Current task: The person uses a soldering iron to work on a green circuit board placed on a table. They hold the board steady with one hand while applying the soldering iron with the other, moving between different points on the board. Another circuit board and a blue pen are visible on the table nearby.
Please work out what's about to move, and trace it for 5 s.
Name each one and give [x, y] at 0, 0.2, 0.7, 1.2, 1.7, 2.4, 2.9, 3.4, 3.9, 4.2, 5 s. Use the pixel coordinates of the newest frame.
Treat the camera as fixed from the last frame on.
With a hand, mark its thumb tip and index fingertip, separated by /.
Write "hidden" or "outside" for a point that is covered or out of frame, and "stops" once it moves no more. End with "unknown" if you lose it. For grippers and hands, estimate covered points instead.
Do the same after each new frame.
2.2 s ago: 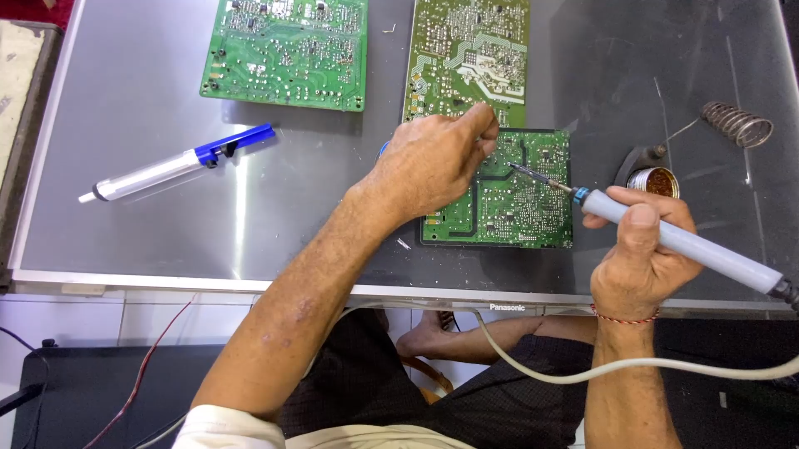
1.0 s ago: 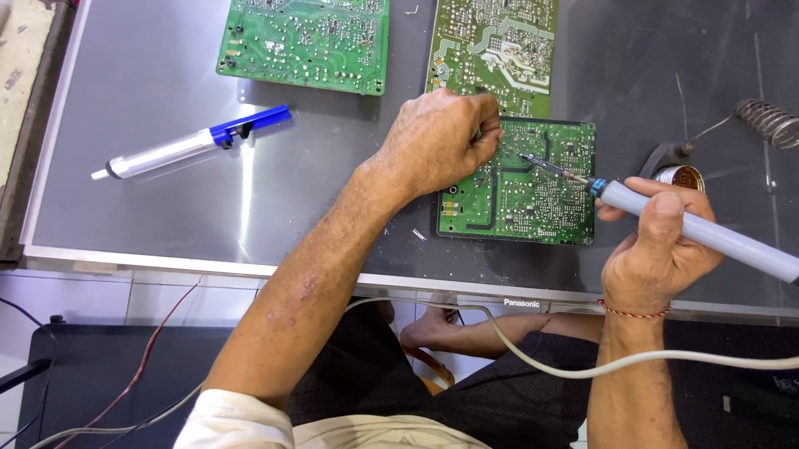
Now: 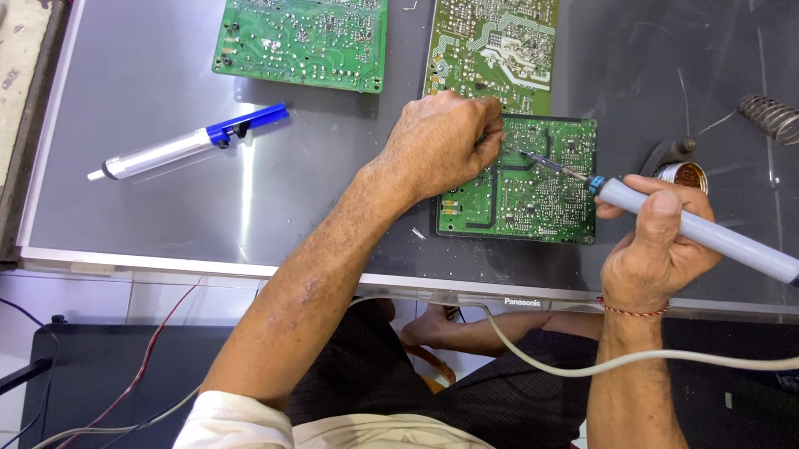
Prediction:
soldering iron with light blue handle: [664, 216] [664, 218] [666, 217] [666, 219] [662, 220] [655, 227] [654, 227] [654, 226] [654, 230] [650, 229] [654, 221]
right hand: [661, 196]/[633, 188] [660, 197]/[634, 189] [662, 195]/[634, 187] [661, 198]/[635, 189] [655, 199]/[629, 187] [639, 206]/[626, 187] stops

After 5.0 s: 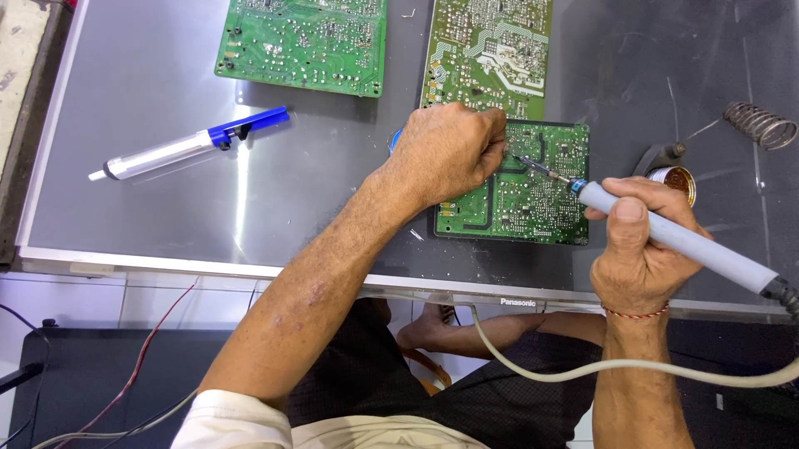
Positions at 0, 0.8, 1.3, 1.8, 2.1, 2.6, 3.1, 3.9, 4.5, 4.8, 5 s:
soldering iron with light blue handle: [644, 222] [648, 206] [647, 203] [645, 201] [640, 210] [653, 212] [669, 208] [666, 204] [664, 207] [680, 219] [661, 224]
thin solder wire: [509, 153] [509, 154] [511, 153] [507, 153] [507, 153] [507, 153] [506, 152] [506, 153] [503, 140] [496, 131] [494, 136]
left hand: [490, 142]/[488, 146] [494, 144]/[489, 145] [492, 144]/[490, 150] [480, 140]/[483, 145] [482, 140]/[484, 146] [482, 140]/[484, 146] [483, 140]/[481, 146] [482, 142]/[482, 148] [477, 141]/[485, 146] [468, 133]/[481, 140] [465, 145]/[479, 148]
right hand: [627, 205]/[614, 188] [621, 184]/[606, 176] [617, 181]/[604, 172] [611, 175]/[603, 168] [612, 185]/[602, 177] [632, 189]/[619, 180] [665, 182]/[634, 186] [659, 178]/[625, 184] [652, 181]/[625, 182] [679, 195]/[651, 193] [659, 200]/[630, 196]

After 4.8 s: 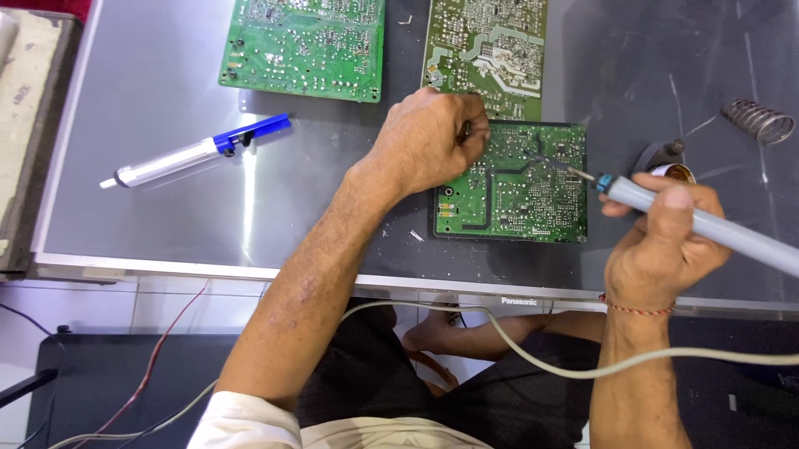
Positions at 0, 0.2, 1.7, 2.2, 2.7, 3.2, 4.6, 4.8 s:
soldering iron with light blue handle: [675, 215] [657, 220] [665, 206] [681, 209] [674, 192] [639, 198] [629, 174] [627, 172]
thin solder wire: [492, 132] [490, 138] [500, 123] [496, 111] [489, 114] [479, 134] stops
left hand: [464, 135]/[477, 142] [462, 146]/[475, 150] [482, 126]/[486, 130] [486, 110]/[483, 112] [479, 110]/[478, 113] [449, 132]/[454, 149] [457, 127]/[462, 143] [458, 126]/[463, 141]
right hand: [673, 191]/[646, 190] [653, 196]/[626, 193] [660, 182]/[632, 182] [695, 191]/[651, 179] [664, 169]/[651, 185] [620, 171]/[615, 182] [608, 145]/[601, 157] [606, 144]/[597, 156]

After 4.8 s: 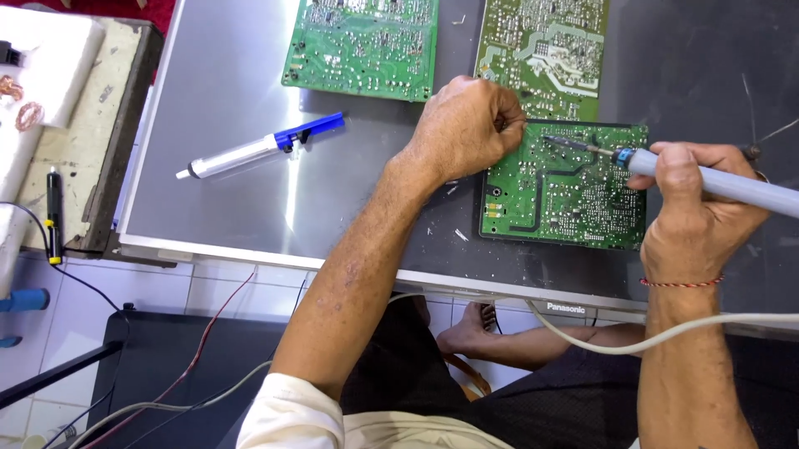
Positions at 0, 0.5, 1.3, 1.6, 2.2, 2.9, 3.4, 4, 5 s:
soldering iron with light blue handle: [695, 176] [691, 179] [686, 176] [685, 177] [759, 196] [741, 204] [737, 198] [717, 184] [671, 169]
thin solder wire: [532, 128] [531, 129] [532, 128] [531, 129] [533, 109] [540, 98] [538, 125] [535, 124] [515, 131]
left hand: [509, 126]/[513, 141] [509, 128]/[515, 139] [510, 128]/[516, 141] [511, 125]/[516, 137] [514, 110]/[519, 118] [532, 99]/[524, 107] [516, 131]/[520, 137] [510, 126]/[515, 133] [487, 124]/[490, 128]
right hand: [672, 145]/[661, 158] [664, 150]/[655, 158] [656, 143]/[652, 153] [652, 143]/[650, 154] [748, 173]/[725, 174] [724, 175]/[711, 186] [721, 173]/[706, 188] [701, 158]/[685, 168] [645, 139]/[642, 153]

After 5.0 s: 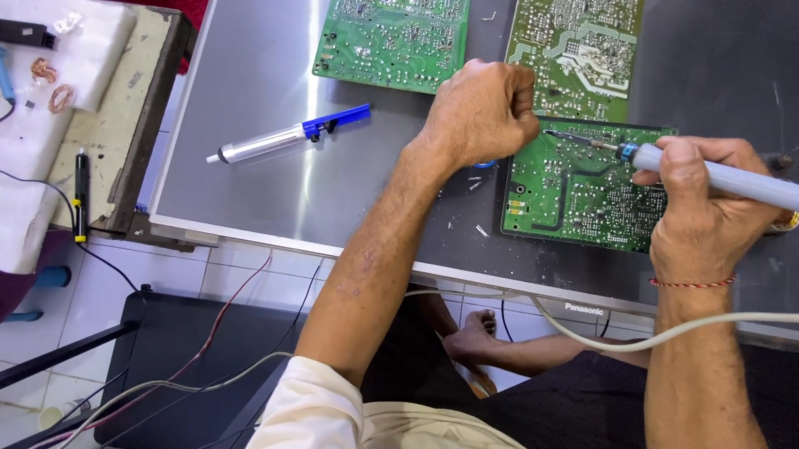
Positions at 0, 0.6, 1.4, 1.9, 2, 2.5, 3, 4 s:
soldering iron with light blue handle: [702, 172] [693, 173] [687, 173] [686, 176] [684, 175] [684, 175] [689, 175] [692, 180]
right hand: [677, 141]/[672, 155] [669, 144]/[663, 155] [659, 142]/[653, 149] [658, 144]/[654, 153] [657, 144]/[653, 152] [658, 144]/[655, 152] [661, 144]/[654, 149] [668, 148]/[663, 155]

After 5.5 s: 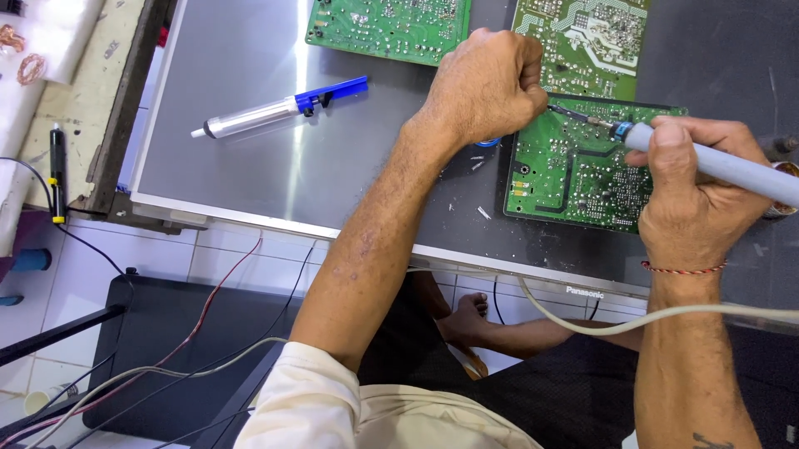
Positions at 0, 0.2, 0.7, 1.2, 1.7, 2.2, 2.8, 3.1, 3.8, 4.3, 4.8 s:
soldering iron with light blue handle: [694, 156] [690, 157] [690, 157] [691, 156] [705, 161] [703, 163] [702, 160] [699, 162] [702, 164] [764, 227] hidden
thin solder wire: [548, 105] [547, 107] [547, 107] [549, 105] [552, 107] [552, 108] [552, 106] [552, 108] [549, 99] [569, 47] [570, 19]
left hand: [520, 94]/[519, 97] [520, 94]/[519, 99] [520, 94]/[520, 99] [520, 90]/[520, 96] [524, 94]/[527, 103] [525, 98]/[529, 104] [522, 92]/[535, 102] [522, 98]/[536, 107] [528, 78]/[534, 89] [549, 49]/[552, 58] [554, 30]/[544, 41]
right hand: [669, 123]/[664, 127] [663, 120]/[658, 130] [662, 124]/[658, 130] [665, 122]/[661, 129] [683, 129]/[673, 135] [677, 128]/[670, 139] [678, 128]/[671, 133] [674, 128]/[665, 133] [675, 131]/[668, 137] [762, 203]/[752, 210] [797, 344]/[787, 328]

